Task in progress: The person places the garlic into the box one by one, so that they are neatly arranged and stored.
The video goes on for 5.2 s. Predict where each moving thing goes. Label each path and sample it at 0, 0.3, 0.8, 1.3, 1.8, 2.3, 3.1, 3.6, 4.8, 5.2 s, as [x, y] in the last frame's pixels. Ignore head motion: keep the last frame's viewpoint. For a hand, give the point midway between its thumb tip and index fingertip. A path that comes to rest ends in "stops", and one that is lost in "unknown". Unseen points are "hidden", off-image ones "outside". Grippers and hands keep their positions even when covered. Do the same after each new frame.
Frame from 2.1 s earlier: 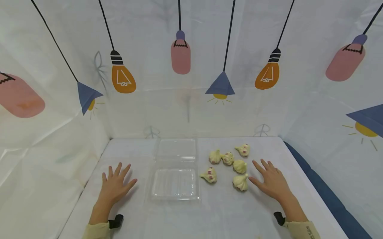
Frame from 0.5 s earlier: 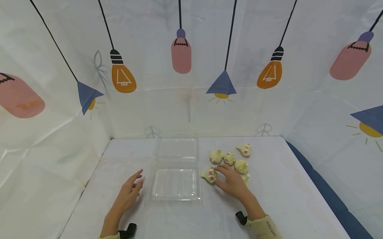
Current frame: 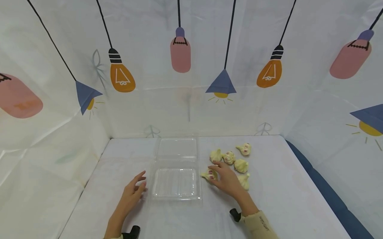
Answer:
garlic bulb: [210, 175] [210, 175] [208, 175] [210, 175] [213, 177] [215, 171] [206, 163] [193, 164] [173, 169] [169, 171]
left hand: [144, 179] [146, 179] [148, 180] [151, 181] stops
right hand: [209, 176] [206, 177] [206, 177] [210, 178] [211, 179] [212, 170] [203, 163] [189, 165] [169, 167] [165, 170]

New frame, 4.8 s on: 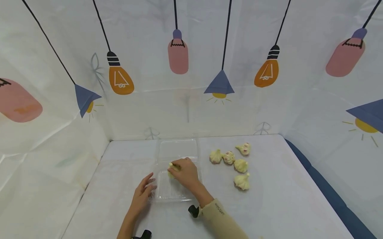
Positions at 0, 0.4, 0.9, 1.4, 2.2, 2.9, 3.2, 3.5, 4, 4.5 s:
garlic bulb: [172, 170] [168, 172] [164, 173] stops
right hand: [169, 168] [165, 171] [160, 171] [159, 172] [159, 174] [160, 173] [160, 173] [163, 170] [174, 166] [189, 165]

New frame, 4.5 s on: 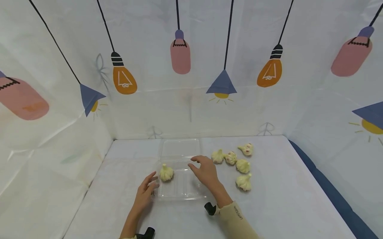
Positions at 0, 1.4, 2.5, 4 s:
right hand: [190, 164] [252, 170] [252, 177] [245, 177]

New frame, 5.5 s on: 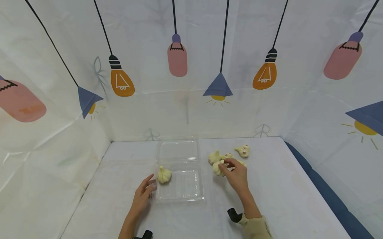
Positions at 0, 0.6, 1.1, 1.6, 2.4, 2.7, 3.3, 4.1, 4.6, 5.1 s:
garlic bulb: [219, 168] [207, 165] [197, 166] [188, 168] [181, 171] [180, 172] [178, 173] stops
right hand: [222, 165] [209, 162] [198, 162] [189, 165] [181, 168] [179, 169] [177, 170] stops

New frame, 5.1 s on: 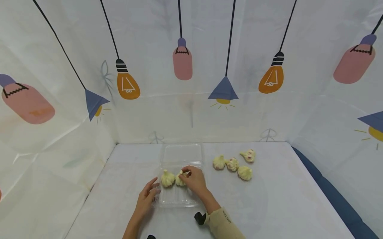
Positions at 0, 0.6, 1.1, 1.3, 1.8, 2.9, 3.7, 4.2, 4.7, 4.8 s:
garlic bulb: [219, 163] [219, 163] [219, 163] [219, 163] [219, 163] [219, 163] [216, 162] [215, 162] [212, 163] [211, 163]
right hand: [180, 176] [181, 175] [184, 172] [190, 168] [207, 160] [223, 157] [222, 157] [220, 159] [217, 159] [217, 159]

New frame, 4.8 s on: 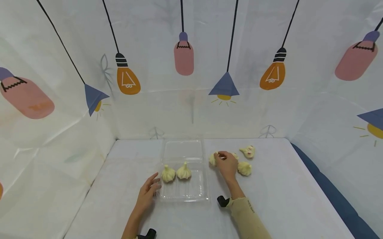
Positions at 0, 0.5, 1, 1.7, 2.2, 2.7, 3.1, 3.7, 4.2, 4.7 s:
garlic bulb: [213, 159] [209, 158] [203, 160] [196, 166] [195, 168] [193, 170] [193, 171] stops
right hand: [217, 155] [213, 154] [206, 156] [199, 162] [198, 164] [197, 166] stops

